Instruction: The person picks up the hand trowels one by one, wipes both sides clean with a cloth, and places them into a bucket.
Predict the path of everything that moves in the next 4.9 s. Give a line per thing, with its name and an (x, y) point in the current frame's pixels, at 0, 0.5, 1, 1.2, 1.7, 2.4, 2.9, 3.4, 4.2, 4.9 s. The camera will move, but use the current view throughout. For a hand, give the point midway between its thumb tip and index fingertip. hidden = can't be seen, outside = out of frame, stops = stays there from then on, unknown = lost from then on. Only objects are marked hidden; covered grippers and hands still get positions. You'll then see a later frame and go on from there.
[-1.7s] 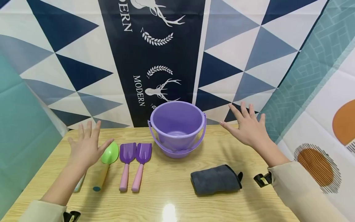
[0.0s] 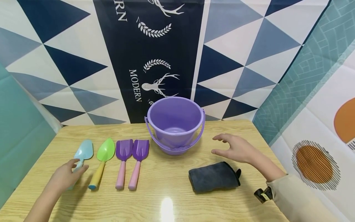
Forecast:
light blue hand trowel: (80, 162) (80, 162) (80, 162) (80, 162) (90, 158) (91, 157) (89, 156) (88, 155) (90, 153) (93, 156)
folded dark gray cloth: (214, 177) (214, 177) (214, 177) (214, 177) (213, 177) (213, 175) (213, 174) (213, 174) (215, 169) (214, 164)
left hand: (89, 161) (87, 165) (84, 168) (83, 169) (84, 168) (83, 169) (81, 168) (79, 169) (83, 164) (91, 164)
right hand: (218, 145) (212, 158) (210, 168) (209, 174) (207, 181) (209, 176) (208, 176) (208, 174) (210, 168) (210, 163)

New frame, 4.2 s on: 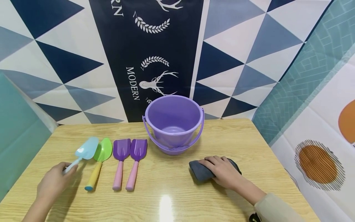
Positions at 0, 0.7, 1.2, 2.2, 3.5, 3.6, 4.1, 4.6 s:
light blue hand trowel: (79, 159) (87, 159) (96, 161) (119, 166) (141, 169) (143, 169) (148, 169) (151, 170)
folded dark gray cloth: (214, 169) (213, 164) (213, 162) (209, 159) (198, 157) (197, 157) (193, 158) (191, 158)
left hand: (79, 165) (87, 164) (96, 167) (117, 172) (138, 174) (140, 173) (147, 172) (150, 172)
right hand: (210, 169) (209, 164) (209, 163) (205, 158) (194, 156) (193, 156) (188, 157) (186, 157)

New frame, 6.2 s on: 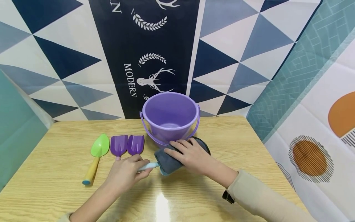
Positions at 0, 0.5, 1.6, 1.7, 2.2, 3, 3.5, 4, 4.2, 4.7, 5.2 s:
light blue hand trowel: (156, 165) (157, 162) (158, 160) (157, 160) (156, 159) (158, 160) (155, 158) (155, 157) (156, 156) (154, 158) (158, 158)
folded dark gray cloth: (182, 155) (184, 153) (185, 151) (186, 151) (192, 150) (189, 150) (192, 149) (184, 158) (185, 158) (193, 153) (187, 151)
right hand: (176, 155) (177, 155) (178, 150) (179, 149) (186, 150) (183, 149) (187, 147) (176, 156) (176, 157) (186, 152) (180, 148)

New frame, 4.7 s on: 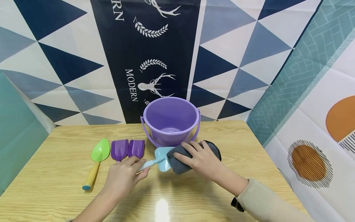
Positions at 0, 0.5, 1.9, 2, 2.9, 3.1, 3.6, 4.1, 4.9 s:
light blue hand trowel: (155, 162) (158, 162) (160, 162) (160, 162) (156, 156) (159, 153) (165, 147) (165, 147) (162, 145)
folded dark gray cloth: (194, 157) (187, 155) (189, 153) (191, 153) (203, 143) (200, 147) (194, 155) (197, 149) (194, 154)
left hand: (153, 166) (157, 166) (158, 166) (159, 166) (153, 162) (157, 160) (163, 156) stops
right hand: (186, 156) (180, 152) (182, 151) (184, 151) (205, 137) (200, 138) (195, 144) (198, 140) (193, 146)

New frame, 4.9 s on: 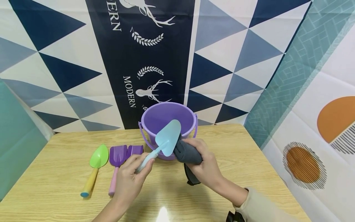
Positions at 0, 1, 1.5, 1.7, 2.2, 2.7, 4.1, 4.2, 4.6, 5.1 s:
light blue hand trowel: (159, 149) (157, 147) (162, 153) (164, 154) (163, 154) (167, 157) (167, 162) (168, 162) (169, 164) (164, 157)
folded dark gray cloth: (190, 157) (184, 162) (195, 147) (194, 151) (190, 160) (197, 151) (191, 158) (190, 160) (186, 166) (186, 165)
left hand: (158, 159) (156, 157) (160, 161) (163, 162) (162, 163) (164, 166) (164, 169) (164, 170) (165, 171) (161, 166)
right hand: (189, 150) (184, 155) (195, 139) (193, 142) (188, 151) (196, 142) (190, 151) (189, 153) (186, 159) (186, 161)

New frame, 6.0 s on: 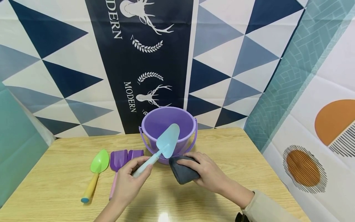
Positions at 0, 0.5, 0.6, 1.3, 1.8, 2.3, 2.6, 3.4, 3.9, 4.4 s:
light blue hand trowel: (159, 153) (156, 148) (155, 147) (151, 138) (147, 131) (148, 130) (147, 131) (148, 127) stops
left hand: (157, 163) (152, 160) (151, 159) (146, 150) (141, 141) (141, 135) (143, 131) (148, 122) (147, 120) (148, 118)

